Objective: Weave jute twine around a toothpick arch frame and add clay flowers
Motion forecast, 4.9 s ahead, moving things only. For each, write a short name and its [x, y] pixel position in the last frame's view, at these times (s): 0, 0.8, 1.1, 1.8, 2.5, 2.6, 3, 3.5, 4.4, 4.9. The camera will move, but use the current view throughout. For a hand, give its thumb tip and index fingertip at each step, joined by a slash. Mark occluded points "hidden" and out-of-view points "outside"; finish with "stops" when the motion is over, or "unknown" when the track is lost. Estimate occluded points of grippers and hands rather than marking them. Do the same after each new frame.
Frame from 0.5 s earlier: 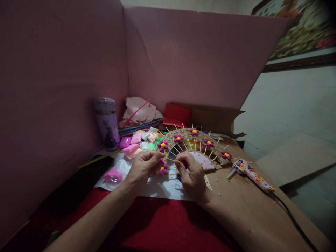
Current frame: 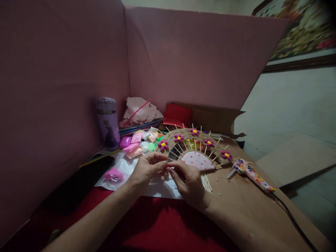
small magenta clay petal: [167, 164] [167, 162] [165, 162] [166, 161] hidden hidden hidden [164, 160] stops
left hand: [169, 160]/[167, 158] [166, 156]/[168, 161] [166, 156]/[164, 163] [168, 160]/[168, 157] [167, 157]/[166, 160] [163, 152]/[166, 162] [167, 158]/[163, 159] [166, 157]/[165, 153] [167, 160]/[166, 154] [169, 160]/[166, 156]

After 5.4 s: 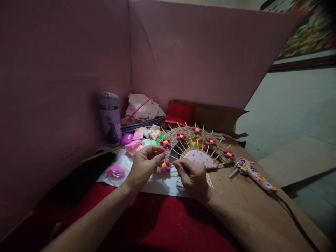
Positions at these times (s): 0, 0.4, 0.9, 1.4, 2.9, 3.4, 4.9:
small magenta clay petal: [165, 153] [159, 155] [160, 160] [162, 161] [163, 155] stops
left hand: [168, 154]/[166, 152] [160, 157]/[161, 155] [156, 165]/[158, 166] [160, 166]/[161, 166] [159, 148]/[155, 150] [165, 157]/[166, 159] [163, 156]/[165, 158]
right hand: [175, 165]/[172, 166] [171, 170]/[174, 171] [174, 172]/[173, 173] [173, 172]/[173, 174] [175, 167]/[175, 169] stops

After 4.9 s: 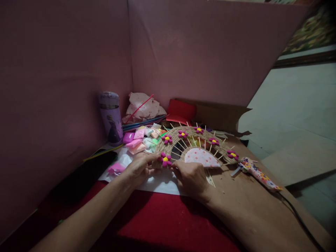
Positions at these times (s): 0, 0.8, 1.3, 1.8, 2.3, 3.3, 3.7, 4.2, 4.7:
small magenta clay petal: [163, 155] [161, 159] [161, 162] stops
left hand: [164, 155]/[166, 157] [161, 151]/[157, 154] [164, 159]/[156, 157] [165, 154]/[156, 158] [166, 156]/[158, 161] [160, 153]/[154, 156] stops
right hand: [174, 167]/[174, 170] [173, 171]/[173, 173] [170, 172]/[172, 175] [170, 173]/[172, 175] [170, 172]/[172, 175] [167, 173]/[175, 177] [170, 171]/[167, 159] [167, 174]/[164, 163] [162, 184]/[161, 172]

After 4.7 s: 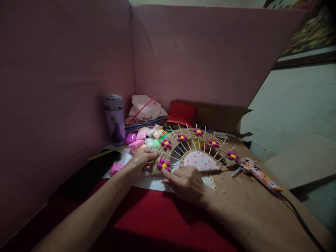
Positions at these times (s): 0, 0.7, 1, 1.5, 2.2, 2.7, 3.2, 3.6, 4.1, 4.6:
right hand: [163, 182]/[162, 171] [159, 180]/[158, 163] [161, 177]/[158, 164] [157, 183]/[155, 168] [158, 179]/[158, 162] [160, 178]/[159, 165] [163, 180]/[165, 176] [164, 179]/[163, 173] [164, 179]/[162, 170] [165, 176]/[162, 167]

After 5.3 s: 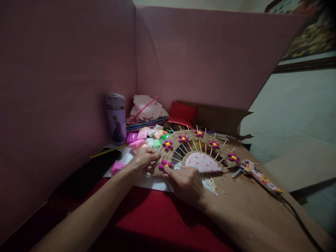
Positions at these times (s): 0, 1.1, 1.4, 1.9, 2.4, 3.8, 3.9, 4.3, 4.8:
right hand: [166, 176]/[162, 168] [166, 176]/[162, 169] [166, 177]/[162, 169] [165, 176]/[162, 169] [166, 177]/[161, 169] [171, 172]/[165, 165] [172, 170]/[167, 165] [170, 172]/[167, 170] [180, 159]/[178, 153]

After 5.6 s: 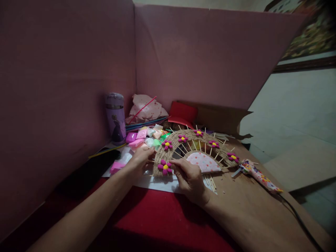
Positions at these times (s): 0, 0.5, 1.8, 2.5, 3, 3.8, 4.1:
left hand: [156, 147]/[158, 153] [155, 147]/[158, 152] [151, 144]/[154, 149] [151, 144]/[153, 149] [151, 144]/[153, 149] [154, 148]/[154, 148] [154, 149]/[153, 148]
right hand: [173, 168]/[168, 164] [172, 169]/[167, 164] [170, 172]/[164, 169] [170, 174]/[162, 170] [170, 174]/[161, 171] [168, 178]/[163, 176] [168, 178]/[161, 174]

